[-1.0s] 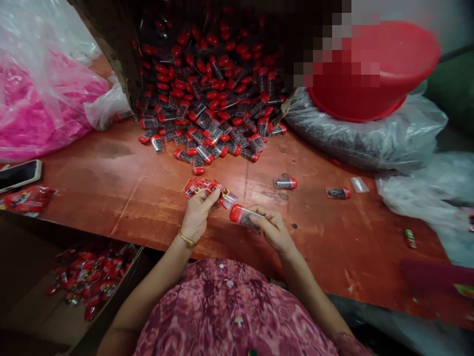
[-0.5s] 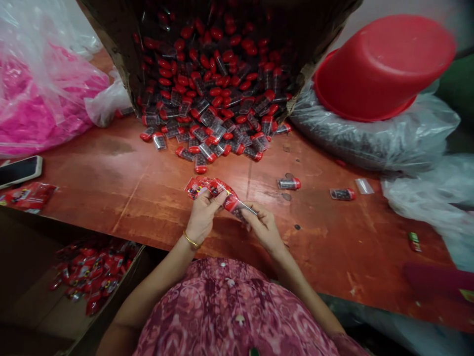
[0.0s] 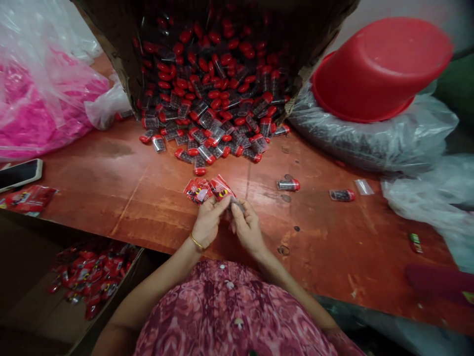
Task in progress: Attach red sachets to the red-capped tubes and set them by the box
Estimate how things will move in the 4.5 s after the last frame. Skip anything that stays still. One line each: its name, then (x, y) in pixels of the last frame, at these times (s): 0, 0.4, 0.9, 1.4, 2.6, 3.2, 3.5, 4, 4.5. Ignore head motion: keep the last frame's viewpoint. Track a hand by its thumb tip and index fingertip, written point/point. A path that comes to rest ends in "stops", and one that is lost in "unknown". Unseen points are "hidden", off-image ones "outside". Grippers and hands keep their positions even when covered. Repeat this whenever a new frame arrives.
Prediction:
red-capped tube: (231, 201) (227, 197) (121, 197) (96, 200) stops
red printed sachet: (221, 190) (221, 193) (120, 198) (96, 200) stops
red-capped tube: (287, 185) (287, 185) (287, 183) (252, 192) (257, 190) (257, 189) (253, 199) (241, 212) (234, 204)
left hand: (232, 196)/(229, 197) (233, 195)/(230, 199) (127, 184)/(144, 180) (200, 191)/(200, 189) (218, 200)/(220, 206) (219, 191)/(217, 195) (218, 189)/(218, 194) (226, 196)/(225, 201) (230, 198)/(227, 198)
right hand: (233, 204)/(229, 205) (231, 204)/(235, 205) (278, 184)/(287, 179) (247, 202)/(250, 189) (233, 192)/(230, 200) (258, 191)/(262, 188) (251, 202)/(252, 203) (240, 214)/(242, 214) (235, 206)/(236, 207)

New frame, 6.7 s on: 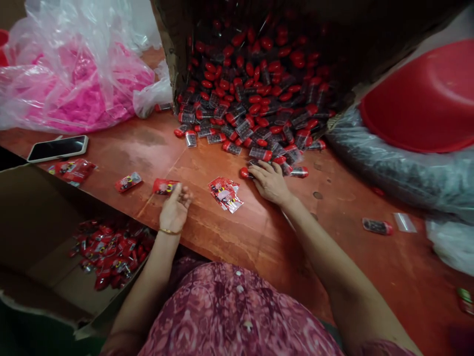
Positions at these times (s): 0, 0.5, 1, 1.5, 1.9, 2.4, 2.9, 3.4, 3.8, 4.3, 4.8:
red-capped tube: (167, 187) (153, 193) stops
red printed sachet: (165, 187) (153, 193) stops
red-capped tube: (250, 173) (267, 184) (270, 183) (270, 183) (270, 183) (268, 181) (269, 210) (281, 219) (274, 229) (266, 223) (259, 213)
red printed sachet: hidden hidden hidden (244, 192) (250, 204) (243, 199) (243, 201) (249, 203) (253, 207) (255, 203) (251, 199)
red-capped tube: (297, 172) (309, 170) stops
left hand: (181, 181)/(180, 187) (223, 190)/(222, 185) (220, 185)/(221, 184) (237, 195)/(237, 184) (250, 204)/(246, 201) (241, 192)/(238, 195) (240, 192)/(238, 197) (247, 195)/(243, 200) (254, 199)/(247, 204) (261, 207)/(253, 204) (261, 209)/(254, 206)
right hand: (254, 178)/(247, 170) (266, 202)/(265, 193) (251, 207)/(247, 205) (246, 195)/(240, 198) (253, 204)/(251, 217) (264, 182)/(267, 176) (265, 211)/(268, 212) (278, 225)/(278, 220) (272, 230)/(267, 226) (266, 223)/(260, 220) (261, 220)/(257, 220)

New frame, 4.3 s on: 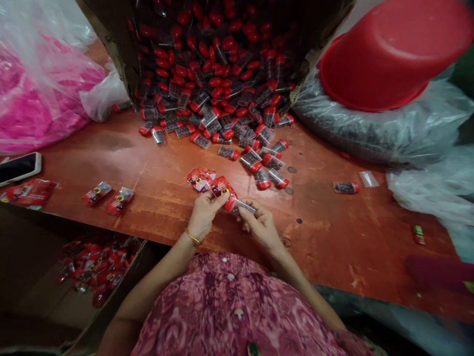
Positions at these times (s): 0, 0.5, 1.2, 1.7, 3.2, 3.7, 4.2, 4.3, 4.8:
red-capped tube: (240, 208) (231, 199) (223, 195) (130, 194) stops
red printed sachet: (223, 191) (220, 187) (218, 191) (129, 195) stops
red-capped tube: (250, 162) (250, 162) (250, 162) (245, 164) (252, 181) (252, 181) (257, 193) (255, 195) (249, 210)
red printed sachet: hidden hidden hidden hidden (215, 179) (212, 188) (217, 190) (216, 190) (224, 195)
left hand: (231, 193)/(226, 192) (232, 195)/(228, 193) (232, 195)/(232, 198) (130, 181)/(150, 180) (209, 187)/(211, 185) (214, 187)/(211, 189) (218, 186)/(217, 189) (215, 185)/(214, 188) (225, 191)/(223, 194)
right hand: (240, 208)/(237, 205) (235, 205)/(233, 206) (223, 202)/(233, 210) (250, 170)/(242, 164) (221, 182)/(219, 191) (229, 183)/(229, 180) (252, 197)/(262, 189) (251, 199)/(261, 192) (245, 214)/(244, 207)

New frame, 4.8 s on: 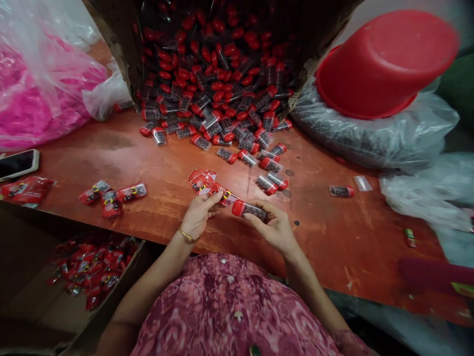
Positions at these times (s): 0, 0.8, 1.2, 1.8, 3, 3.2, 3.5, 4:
red-capped tube: (249, 211) (246, 213) (245, 212) (243, 211) (241, 202) (239, 199) (234, 199) (225, 196)
red printed sachet: (224, 196) (223, 199) (223, 200) (222, 199) (225, 189) (222, 189) (216, 190) (214, 190)
left hand: (225, 192)/(223, 195) (224, 194)/(224, 197) (223, 194)/(226, 197) (222, 192)/(225, 196) (235, 198)/(230, 194) (234, 195)/(233, 197) (229, 193)/(225, 195) (230, 193)/(228, 197)
right hand: (245, 215)/(243, 208) (243, 217)/(242, 212) (241, 216)/(240, 211) (238, 216)/(239, 213) (238, 204)/(237, 201) (235, 201)/(238, 197) (232, 202)/(231, 201) (234, 205)/(233, 203)

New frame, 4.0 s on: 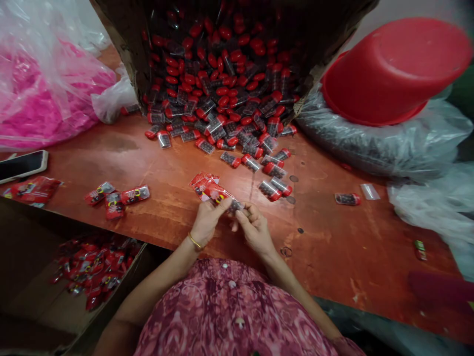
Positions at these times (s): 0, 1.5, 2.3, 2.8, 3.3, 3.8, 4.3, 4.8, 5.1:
red-capped tube: (229, 201) (128, 180) stops
red printed sachet: (218, 194) (128, 180) stops
red-capped tube: (270, 191) (270, 191) (270, 191) (270, 191) (268, 199) (277, 201) (270, 199) (261, 222) (258, 223)
red printed sachet: hidden hidden (232, 176) (227, 188) (229, 187) (236, 200) (233, 196) (236, 202) (236, 202)
left hand: (234, 198)/(232, 202) (205, 184)/(209, 182) (216, 189)/(212, 190) (226, 191)/(225, 193) (229, 185)/(225, 192) (245, 199)/(242, 201) (239, 192)/(233, 194) (242, 200)/(240, 202) (241, 202)/(241, 204)
right hand: (238, 210)/(237, 208) (231, 197)/(229, 192) (236, 178)/(234, 190) (232, 190)/(230, 203) (260, 211)/(255, 202) (246, 198)/(240, 209) (269, 205)/(270, 199) (263, 224)/(256, 224) (260, 222)/(253, 224)

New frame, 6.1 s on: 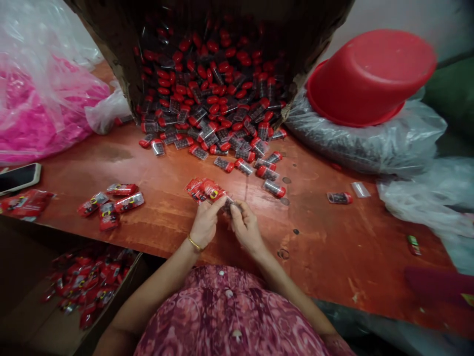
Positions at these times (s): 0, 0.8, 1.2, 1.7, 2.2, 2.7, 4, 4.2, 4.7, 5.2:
red-capped tube: (225, 202) (222, 205) (214, 205) (215, 202) (147, 190) (110, 195) stops
red printed sachet: (215, 192) (216, 195) (206, 196) (207, 195) (144, 190) (110, 195) stops
red-capped tube: (274, 188) (274, 188) (274, 188) (274, 188) (269, 187) (249, 194) (250, 193) (254, 195) (250, 209) (244, 217)
red printed sachet: hidden hidden hidden hidden hidden (212, 197) (221, 197) (219, 197) (220, 198) (225, 204)
left hand: (231, 196)/(230, 198) (230, 202)/(237, 202) (217, 193)/(221, 194) (217, 193)/(221, 193) (142, 183)/(156, 184) (216, 197)/(215, 191) (224, 191)/(221, 194) (221, 190)/(219, 194) (220, 189)/(219, 194) (229, 197)/(225, 200)
right hand: (233, 206)/(228, 206) (230, 205)/(225, 213) (226, 209)/(225, 212) (223, 205)/(222, 206) (250, 186)/(254, 185) (253, 199)/(246, 196) (241, 193)/(253, 190) (251, 200)/(256, 188) (254, 209)/(247, 209) (242, 217)/(237, 215)

